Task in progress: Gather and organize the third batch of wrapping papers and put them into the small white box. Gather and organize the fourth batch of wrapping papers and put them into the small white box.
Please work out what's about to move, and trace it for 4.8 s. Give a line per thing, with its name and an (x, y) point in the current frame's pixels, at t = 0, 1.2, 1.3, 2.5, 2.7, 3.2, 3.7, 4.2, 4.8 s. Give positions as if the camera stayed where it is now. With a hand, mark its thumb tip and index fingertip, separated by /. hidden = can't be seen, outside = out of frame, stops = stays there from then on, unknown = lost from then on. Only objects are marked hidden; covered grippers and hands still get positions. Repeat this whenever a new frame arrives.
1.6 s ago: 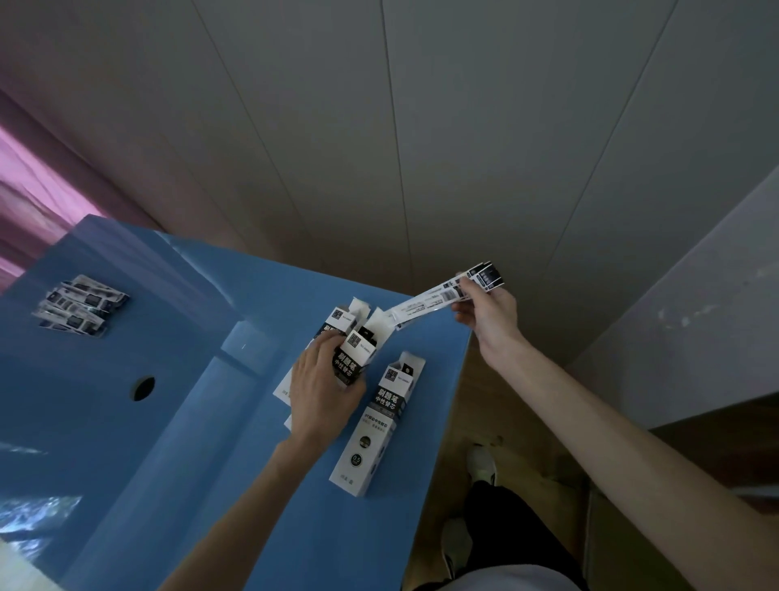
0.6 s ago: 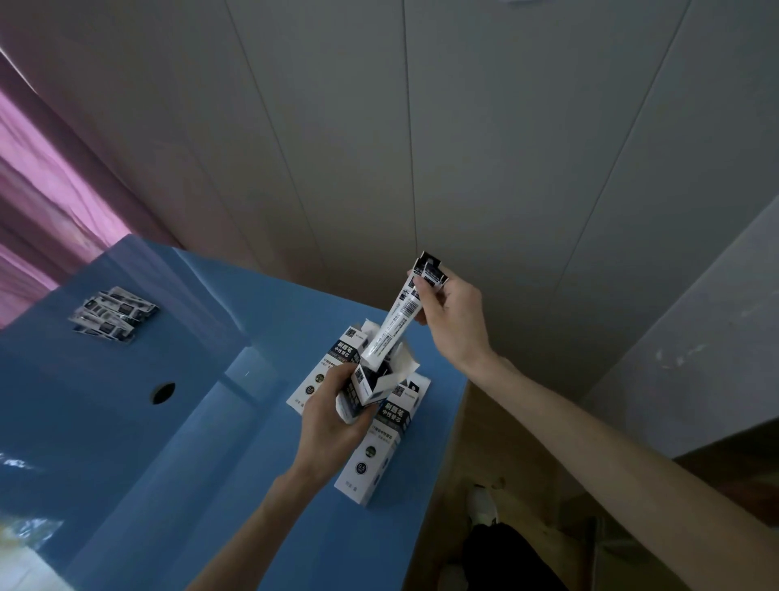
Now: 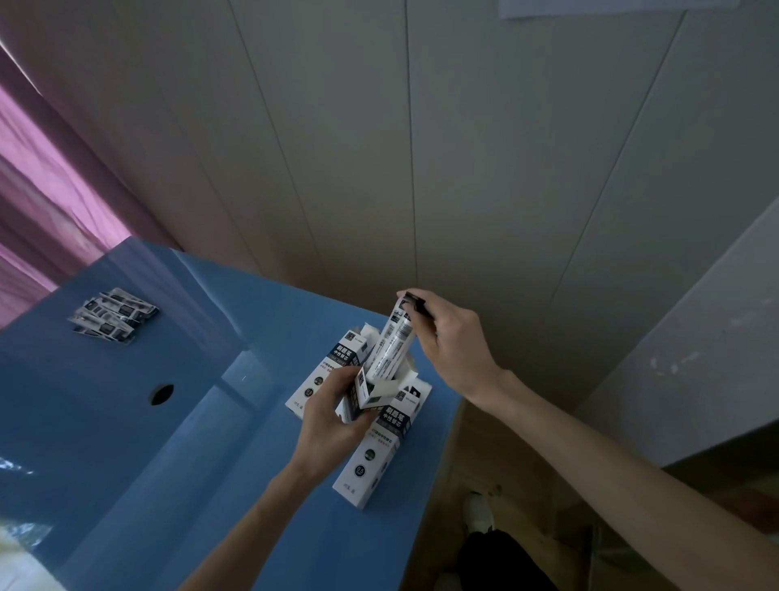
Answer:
small white box with black band: (379, 445) (379, 445) (379, 445) (380, 418) (381, 401) (374, 407) stops
left hand: (374, 411)/(368, 372) (380, 392)/(364, 358) (381, 394)/(365, 359) (365, 475)/(345, 426) (368, 457)/(346, 415) (333, 482)/(296, 434) outside/(101, 576) outside outside
right hand: (411, 308)/(408, 289) (374, 360)/(373, 344) (375, 360)/(374, 343) (394, 397)/(406, 370) (401, 387)/(416, 360) (402, 440)/(413, 390) (230, 558)/(254, 496) (23, 534)/(29, 473) outside/(38, 374)

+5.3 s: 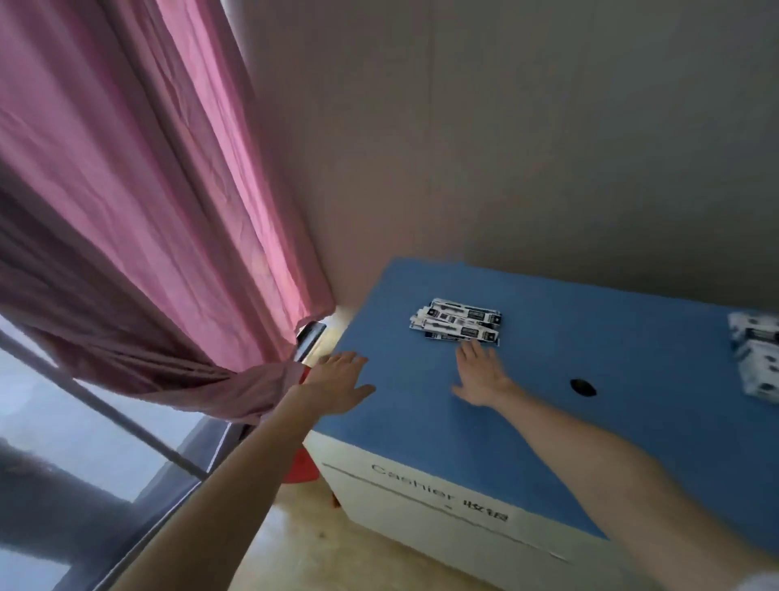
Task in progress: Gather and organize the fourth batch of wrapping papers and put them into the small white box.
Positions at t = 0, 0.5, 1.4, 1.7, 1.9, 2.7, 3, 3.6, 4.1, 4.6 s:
bundle of black-and-white wrappers: (454, 329) (454, 329) (448, 333) (448, 331) (448, 336) (434, 364) (428, 373) (386, 395) (405, 416) (624, 553)
left hand: (373, 383)/(362, 356) (391, 338)/(395, 315) (432, 337)/(438, 319) (427, 332)/(438, 315) (425, 335)/(436, 321) (417, 358)/(424, 346) (409, 367)/(414, 356) (367, 396)/(363, 398) (391, 429)/(383, 440) outside
right hand: (451, 382)/(463, 341) (468, 366)/(481, 325) (453, 342)/(466, 332) (454, 339)/(466, 325) (452, 342)/(465, 333) (434, 363)/(444, 362) (442, 375)/(443, 366) (393, 396)/(398, 394) (422, 406)/(475, 366) (710, 559)/(725, 536)

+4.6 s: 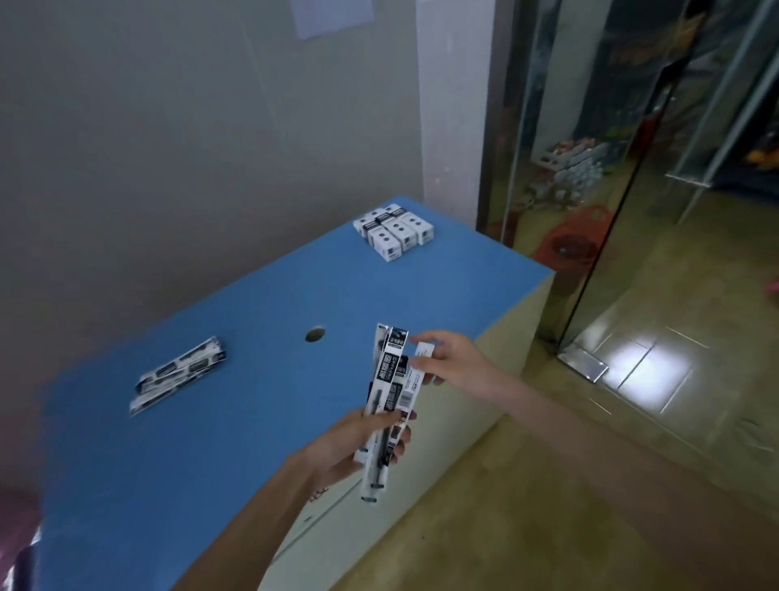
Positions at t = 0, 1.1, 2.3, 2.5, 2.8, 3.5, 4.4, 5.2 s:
small white box with black band: (377, 236) (377, 236) (377, 236) (377, 236) (377, 236) (377, 236) (382, 236) (363, 223)
bundle of black-and-white wrappers: (388, 408) (540, 214) (472, 174) (453, 167) (426, 176) (392, 195) (373, 209) (357, 210)
left hand: (406, 419)/(414, 424) (549, 226)/(548, 236) (482, 158)/(481, 184) (464, 159)/(467, 171) (436, 167)/(438, 179) (400, 190)/(400, 193) (385, 210)/(383, 212) (376, 212)/(367, 211)
right hand: (411, 364)/(409, 345) (561, 173)/(553, 178) (466, 145)/(465, 150) (439, 143)/(438, 150) (412, 156)/(405, 157) (396, 190)/(383, 183) (358, 175)/(360, 181) (346, 180)/(345, 184)

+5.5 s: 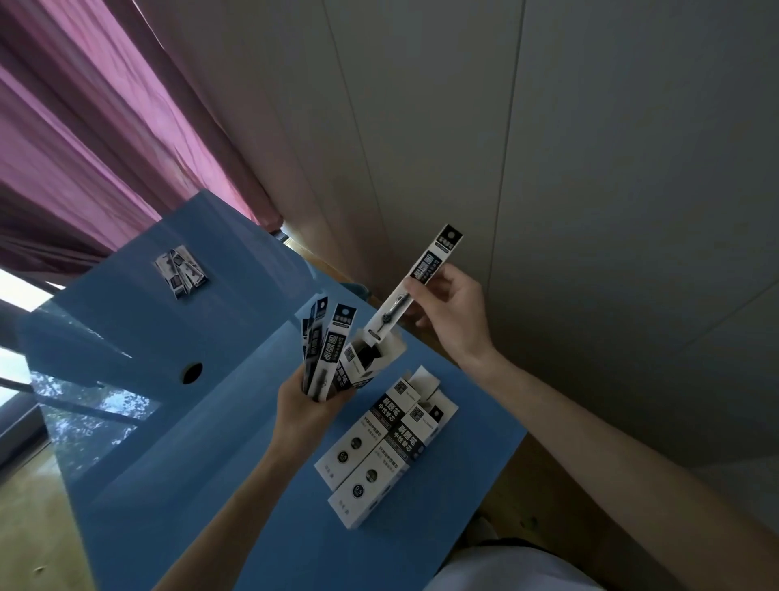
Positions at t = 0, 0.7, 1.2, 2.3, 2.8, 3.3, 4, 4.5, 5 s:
small white box with black band: (348, 370) (341, 369) (344, 377) (346, 397) (349, 390) (297, 416) stops
bundle of black-and-white wrappers: (323, 359) (303, 357) (312, 360) (324, 370) (328, 372) (356, 370) (363, 384) (355, 380) (354, 382)
thin bunch of black-and-white wrappers: (411, 284) (395, 288) (375, 323) hidden hidden hidden hidden hidden hidden
left hand: (355, 391)/(343, 374) (348, 391)/(335, 357) (352, 397)/(338, 371) (348, 396)/(346, 386) (349, 399)/(339, 398) (373, 391)/(363, 398) (361, 378)/(376, 395) (361, 391)/(363, 396) (363, 392)/(366, 393)
right hand: (408, 281)/(412, 281) (386, 292)/(394, 289) (363, 330)/(374, 333) (382, 370)/(377, 362) (378, 345)/(378, 344) (376, 348)/(377, 343) (387, 339)/(386, 326) (382, 355)/(386, 359) (385, 358)/(386, 352)

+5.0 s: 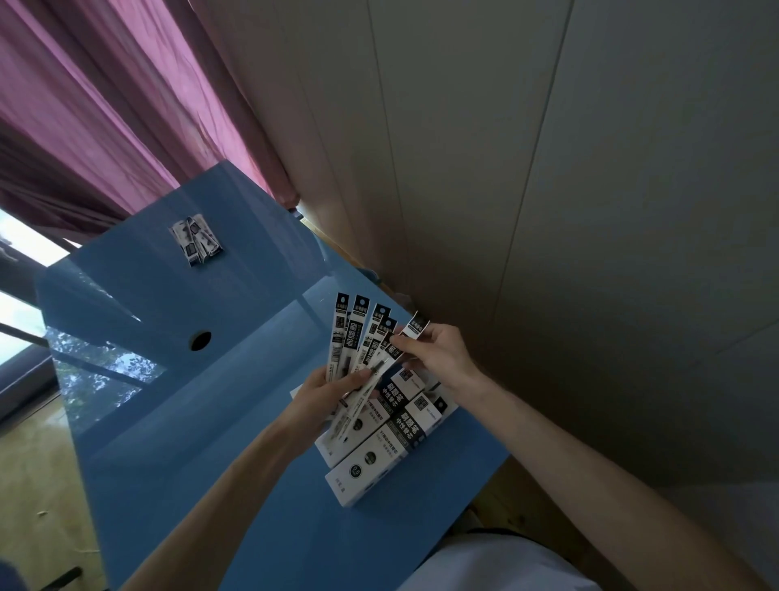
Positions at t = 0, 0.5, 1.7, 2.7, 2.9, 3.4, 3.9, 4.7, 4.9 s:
small white box with black band: (299, 391) (299, 391) (359, 365) (341, 364) (344, 370) (343, 371) (340, 360) (345, 361) (345, 367)
bundle of black-and-white wrappers: (360, 363) (365, 361) (345, 337) (306, 335) (307, 336) (304, 332) (308, 331) (322, 337) (326, 336)
small bunch of black-and-white wrappers: hidden hidden (456, 313) (421, 286) (418, 286) (421, 281) (391, 301) (381, 316) (380, 330)
left hand: (369, 374)/(371, 375) (365, 377)/(370, 376) (368, 381)/(359, 365) (347, 379)/(340, 348) (342, 386)/(341, 355) (337, 390)/(329, 373) (340, 381)/(340, 350) (350, 379)/(347, 349) (351, 382)/(346, 360)
right hand: (393, 342)/(395, 336) (391, 340)/(394, 350) (472, 304)/(469, 307) (433, 275)/(429, 274) (434, 270)/(432, 271) (433, 269)/(428, 268) (388, 305)/(391, 293) (389, 312)/(392, 296) (387, 325)/(379, 319)

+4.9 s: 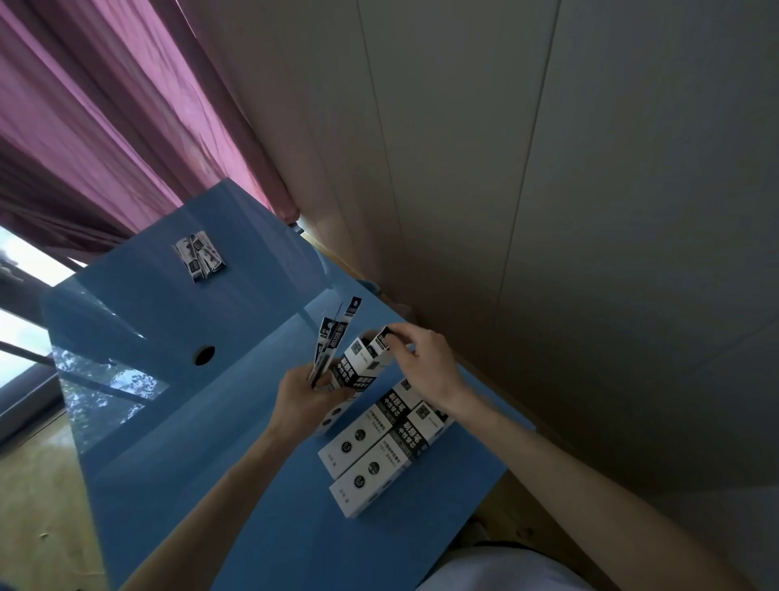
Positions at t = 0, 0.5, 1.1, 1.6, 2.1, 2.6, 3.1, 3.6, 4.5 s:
small white box with black band: (347, 378) (350, 384) (351, 404) stops
small white box with black band: (369, 428) (369, 428) (369, 428) (369, 428) (369, 428) (369, 428) (384, 418) (381, 400) (369, 394)
bundle of black-and-white wrappers: (327, 347) (338, 355) (378, 360) (395, 404) (412, 397) (461, 362) (497, 356) (481, 335) (434, 332)
left hand: (353, 392)/(348, 370) (356, 401)/(343, 391) (384, 379)/(367, 400) (399, 394)/(409, 420) (412, 391)/(419, 371) (394, 378)/(398, 377) (408, 411)/(396, 375) (394, 417)/(391, 375) (375, 421)/(368, 381)
right hand: (387, 335)/(379, 330) (374, 369)/(368, 351) (404, 335)/(406, 319) (415, 356)/(416, 349) (424, 366)/(422, 374) (478, 344)/(474, 348) (517, 341)/(513, 338) (505, 319)/(499, 318) (456, 304)/(452, 292)

